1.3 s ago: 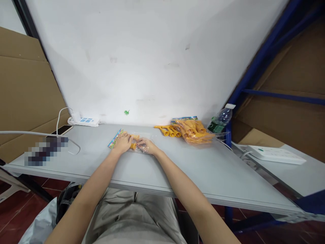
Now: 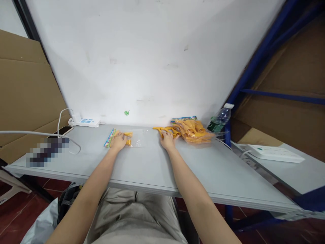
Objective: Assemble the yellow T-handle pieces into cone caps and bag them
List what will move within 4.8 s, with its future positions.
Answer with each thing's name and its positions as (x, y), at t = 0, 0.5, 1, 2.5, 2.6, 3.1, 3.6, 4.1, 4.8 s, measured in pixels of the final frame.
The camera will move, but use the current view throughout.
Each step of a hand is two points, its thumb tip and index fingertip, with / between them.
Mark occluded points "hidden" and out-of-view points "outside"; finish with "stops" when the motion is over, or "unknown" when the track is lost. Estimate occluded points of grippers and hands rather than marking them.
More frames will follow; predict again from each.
clear plastic bag with colorful header: (127, 138) (126, 139) (127, 139) (133, 140) stops
yellow T-handle with cone cap: (164, 134) (155, 138) (149, 133) (158, 142) (159, 142) (146, 138) (141, 135) (136, 136) (133, 137)
left hand: (125, 136)/(124, 134) (125, 136)/(124, 134) (125, 137)/(124, 134) (147, 137)/(152, 141) (148, 136)/(153, 138) (142, 129)/(148, 130) unknown
right hand: (161, 138)/(160, 133) (157, 139)/(152, 135) (149, 135)/(148, 129) (165, 146)/(162, 145) (165, 145)/(162, 144) (152, 138)/(149, 139) (149, 137)/(149, 137) (146, 137)/(145, 137) (139, 144)/(137, 143)

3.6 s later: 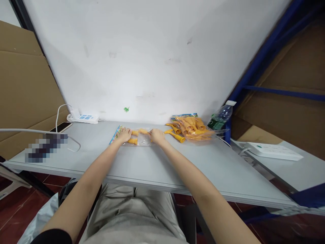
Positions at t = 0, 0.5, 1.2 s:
yellow T-handle with cone cap: (141, 132) (136, 133) (133, 134)
right hand: (149, 134)/(149, 134) (146, 135)/(145, 134) (139, 141)/(137, 140)

